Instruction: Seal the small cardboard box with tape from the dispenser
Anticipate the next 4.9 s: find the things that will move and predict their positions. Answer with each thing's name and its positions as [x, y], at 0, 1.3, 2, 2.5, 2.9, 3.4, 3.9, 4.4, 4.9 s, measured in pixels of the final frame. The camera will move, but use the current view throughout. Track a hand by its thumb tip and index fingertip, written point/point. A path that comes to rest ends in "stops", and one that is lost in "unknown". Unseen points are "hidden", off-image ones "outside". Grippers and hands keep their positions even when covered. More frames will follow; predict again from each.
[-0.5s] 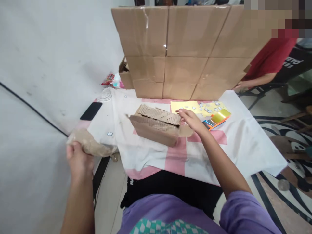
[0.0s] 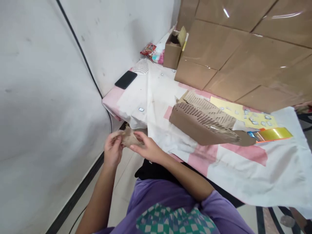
small cardboard box with torn flaps: [205, 122] [205, 122] [205, 122] [205, 122] [205, 122] [205, 122] [201, 120] [201, 115] [229, 118]
torn strip of old tape and brown paper: [128, 137] [133, 150] [129, 150] [130, 150] hidden hidden hidden hidden hidden
left hand: [122, 135]/[121, 133] [132, 151]/[133, 149] stops
right hand: [131, 148]/[131, 137] [133, 149]/[134, 147] [131, 151]/[132, 147] [134, 149]/[134, 145] [135, 147]/[136, 139] [143, 158]/[139, 154] [223, 128]/[221, 114] [220, 129]/[221, 118] [271, 123]/[268, 131]

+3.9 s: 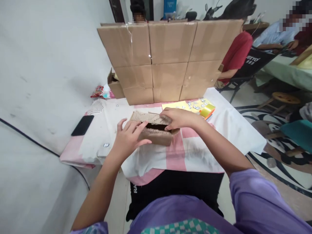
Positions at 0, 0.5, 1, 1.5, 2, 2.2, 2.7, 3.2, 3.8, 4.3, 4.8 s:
small cardboard box with torn flaps: [152, 128] [152, 124] [170, 117] [177, 120] [180, 122] [184, 112] [173, 117] [170, 117] [173, 111] [176, 117] [179, 117]
orange and blue tape dispenser: [207, 112] [207, 112] [207, 112] [207, 112] [207, 112] [207, 112] [207, 112] [205, 115] [206, 116] [208, 115] [213, 116]
left hand: [148, 137]/[146, 125] [145, 131]/[149, 132] [158, 110]/[160, 106] [181, 124]/[172, 106] [179, 117]/[175, 105] [187, 112]/[184, 98] [166, 114]/[161, 105] [165, 105]/[158, 99] [179, 113]/[173, 101] [177, 123]/[178, 120] [183, 123]/[184, 108]
right hand: [166, 126]/[161, 117] [168, 127]/[165, 119] [187, 109]/[190, 115] [187, 119]/[187, 112] [198, 119]/[195, 111] [198, 117]/[197, 108] [218, 114]/[214, 114] [202, 114]/[202, 116] [204, 114]/[203, 117] [205, 114]/[204, 117] [212, 113]/[210, 116]

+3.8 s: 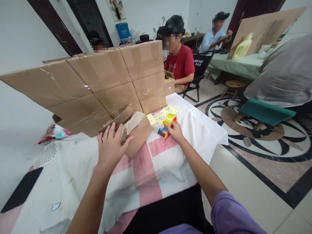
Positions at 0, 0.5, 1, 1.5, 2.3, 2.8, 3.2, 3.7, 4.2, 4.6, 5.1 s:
small cardboard box with torn flaps: [131, 133] [138, 137] [140, 136] [140, 137] [141, 138] [139, 140] [139, 140] [139, 140] [139, 140] [139, 140] [142, 139]
orange and blue tape dispenser: [168, 125] [168, 124] [173, 124] [174, 124] [177, 129] [182, 152] [191, 142] [231, 168] [173, 128] [164, 132] [164, 132]
strip of clear tape: hidden hidden hidden hidden hidden hidden [181, 167] [136, 165] [121, 164] [141, 153] [134, 130]
left hand: [130, 136]/[122, 124] [133, 148]/[135, 143] [141, 144]/[138, 127] [143, 135]/[134, 118] [149, 139]/[145, 131] [179, 160]/[179, 163] [179, 168]/[181, 176] [139, 172]/[142, 171] [120, 166]/[124, 161] [143, 165]/[146, 162] [132, 142]/[130, 137]
right hand: [166, 124]/[167, 127] [166, 124]/[167, 126] [172, 121]/[172, 124] [173, 121]/[175, 124] [185, 122]/[176, 124] [190, 153]/[179, 156] [200, 138]/[191, 142] [253, 148]/[223, 146] [174, 117]/[174, 119] [139, 144]/[141, 147] [130, 124]/[139, 126]

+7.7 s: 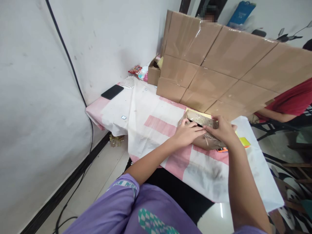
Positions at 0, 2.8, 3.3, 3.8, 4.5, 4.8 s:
small cardboard box with torn flaps: [206, 130] [199, 130] [199, 130] [199, 130] [194, 128] [194, 128]
right hand: [204, 125]/[212, 120] [167, 141]/[169, 140] [168, 139]/[168, 138] [229, 152]/[235, 157] [223, 143]/[217, 137] [225, 145]/[221, 137]

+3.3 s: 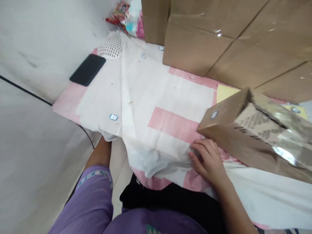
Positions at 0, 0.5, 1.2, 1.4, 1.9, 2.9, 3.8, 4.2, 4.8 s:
small cardboard box with torn flaps: [258, 133] [258, 133] [239, 131] [242, 133] [214, 122] [203, 123] [214, 121] [210, 122] [211, 131]
strip of clear tape: [285, 144] [285, 144] [279, 137] [282, 137] [229, 121] [213, 113] [232, 105] [227, 106] [238, 115]
small blue-edged label sticker: hidden hidden hidden hidden hidden outside [289, 163] [283, 165] [294, 188]
right hand: [190, 152]/[189, 149] outside outside outside outside outside [291, 164]/[285, 163] [287, 169]/[275, 163] [255, 193]/outside

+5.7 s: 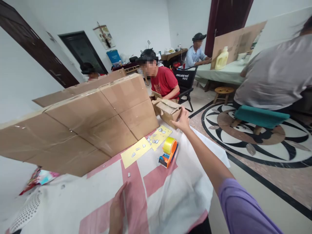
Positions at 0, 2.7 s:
right hand: [171, 121]/[183, 107] [95, 222]/[95, 181]

